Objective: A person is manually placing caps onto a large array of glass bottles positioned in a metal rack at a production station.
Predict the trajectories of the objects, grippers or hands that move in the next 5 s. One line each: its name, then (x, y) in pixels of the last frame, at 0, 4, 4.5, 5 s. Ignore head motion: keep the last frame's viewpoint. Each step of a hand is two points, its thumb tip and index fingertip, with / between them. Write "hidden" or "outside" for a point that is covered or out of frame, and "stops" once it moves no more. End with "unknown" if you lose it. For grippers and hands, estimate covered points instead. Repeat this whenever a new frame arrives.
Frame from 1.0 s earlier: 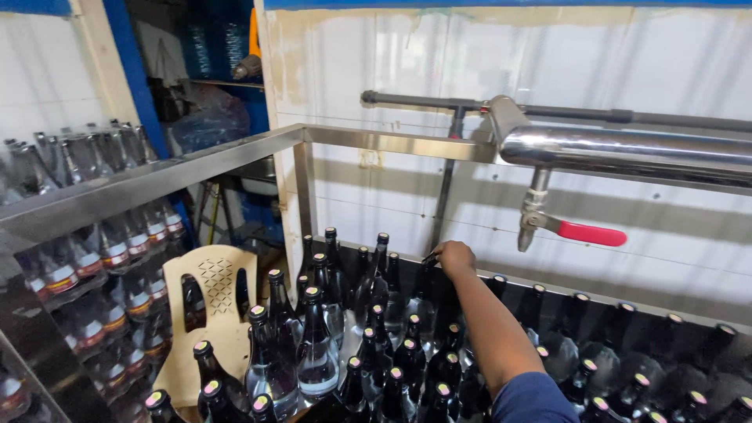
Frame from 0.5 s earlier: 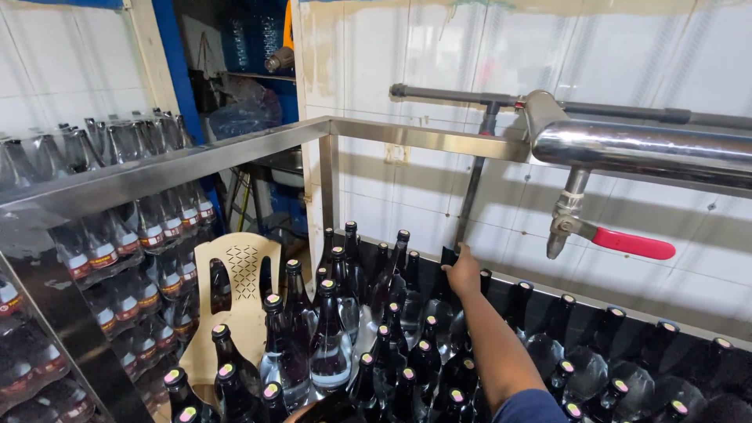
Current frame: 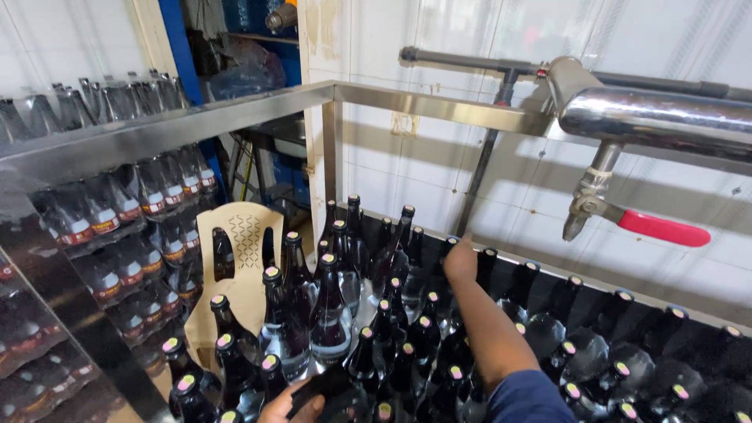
stack of black plastic shrink sleeves: (322, 390) hidden hidden (299, 371)
black plastic shrink sleeve: hidden (414, 228) (409, 242) (412, 243)
right hand: (444, 260)/(466, 236) (405, 237)/(422, 228) (403, 249)/(416, 240) (421, 238)/(420, 244)

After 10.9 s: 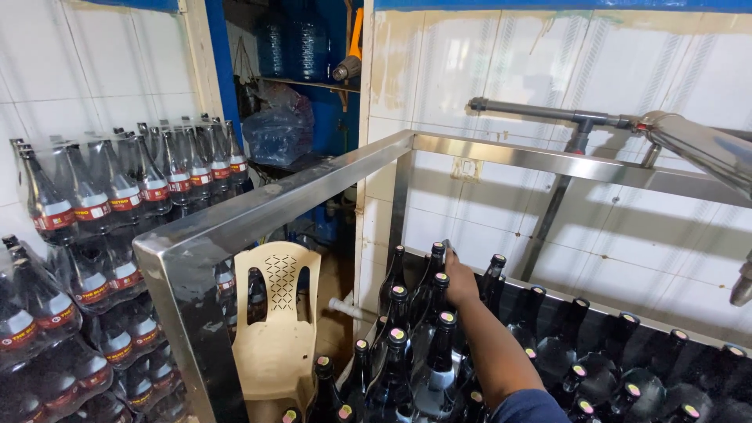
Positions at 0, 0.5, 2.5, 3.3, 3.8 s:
black plastic shrink sleeve: (448, 248) (461, 208) hidden hidden hidden
right hand: (446, 276)/(449, 248) (469, 217)/(458, 211) outside outside outside

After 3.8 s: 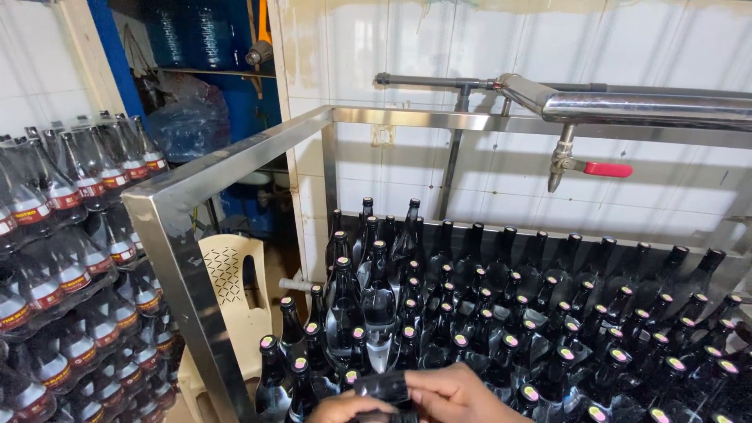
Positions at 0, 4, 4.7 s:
stack of black plastic shrink sleeves: (383, 390) (401, 413) (482, 381)
left hand: outside/(396, 409) outside/(408, 411) (484, 386)/(479, 374)
right hand: (408, 396)/(384, 380) (419, 412)/(422, 407) (507, 376)/(518, 380)

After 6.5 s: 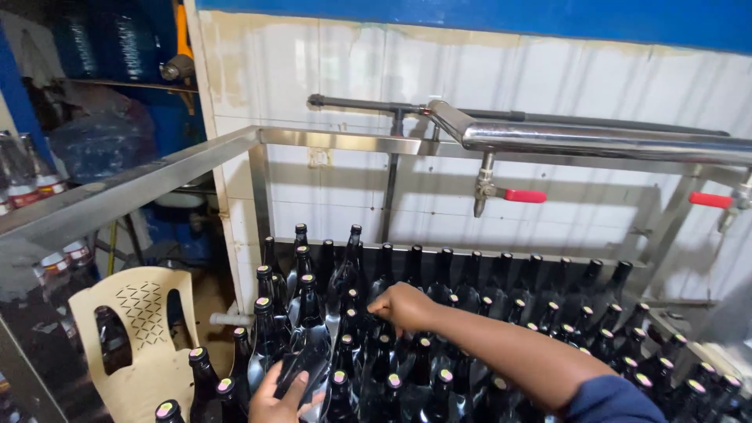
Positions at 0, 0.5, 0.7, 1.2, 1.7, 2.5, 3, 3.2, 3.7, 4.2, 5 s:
stack of black plastic shrink sleeves: (302, 369) (308, 360) (306, 359) (302, 361) (306, 364) (306, 357) (309, 356) (309, 353) (302, 355) (300, 358) (300, 351)
black plastic shrink sleeve: (376, 310) (348, 317) (338, 316) (335, 321) (336, 345) hidden hidden hidden hidden hidden hidden
black plastic shrink sleeve: hidden hidden hidden hidden hidden hidden hidden hidden (364, 302) (339, 297) hidden
left hand: (305, 371)/(298, 358) (307, 361)/(304, 346) (306, 362)/(304, 347) (301, 363)/(299, 350) (306, 362)/(298, 349) (308, 359)/(311, 352) (302, 363)/(307, 342) (307, 359)/(311, 337) (296, 359)/(288, 344) (293, 360)/(292, 344) (295, 352)/(299, 340)
right hand: (380, 315)/(375, 327) (368, 332)/(363, 329) (332, 324)/(333, 322) (341, 355)/(334, 323) (344, 363)/(336, 353) (317, 341)/(322, 342) (323, 329)/(328, 334) (323, 338)/(322, 346) (375, 302)/(376, 302) (343, 317)/(331, 299) (327, 300)/(324, 298)

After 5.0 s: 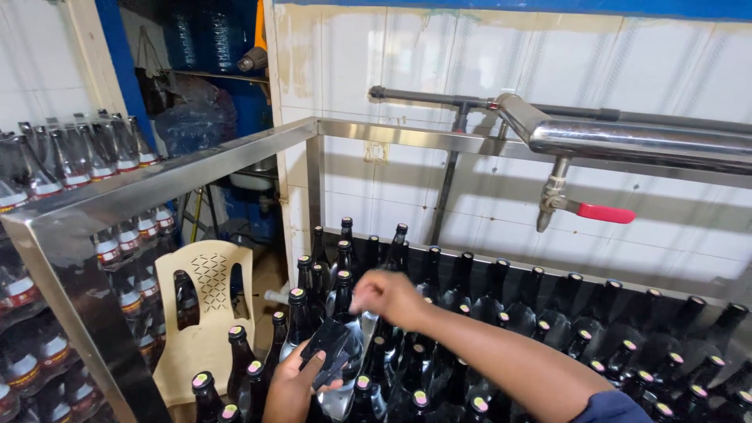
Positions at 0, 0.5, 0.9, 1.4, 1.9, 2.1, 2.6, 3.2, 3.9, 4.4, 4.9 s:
stack of black plastic shrink sleeves: (329, 349) (330, 348) (333, 351) (326, 353) (326, 351) (326, 350) (327, 351) (322, 353) (325, 348) (315, 354) (313, 350)
dark capped bottle: (390, 261) (390, 261) (390, 261) (390, 261) (390, 261) (390, 261) (390, 261) (390, 261) (379, 267) stops
black plastic shrink sleeve: hidden hidden hidden (414, 287) (397, 285) (387, 282) hidden hidden hidden hidden hidden
right hand: (362, 301)/(359, 299) (340, 332)/(339, 320) (345, 338)/(343, 337) (412, 286)/(407, 286) (402, 285)/(394, 288) (381, 280)/(386, 275) (387, 301)/(383, 280) (391, 306)/(391, 296) (373, 252)/(392, 246) (366, 258)/(378, 255) (364, 250)/(377, 244)

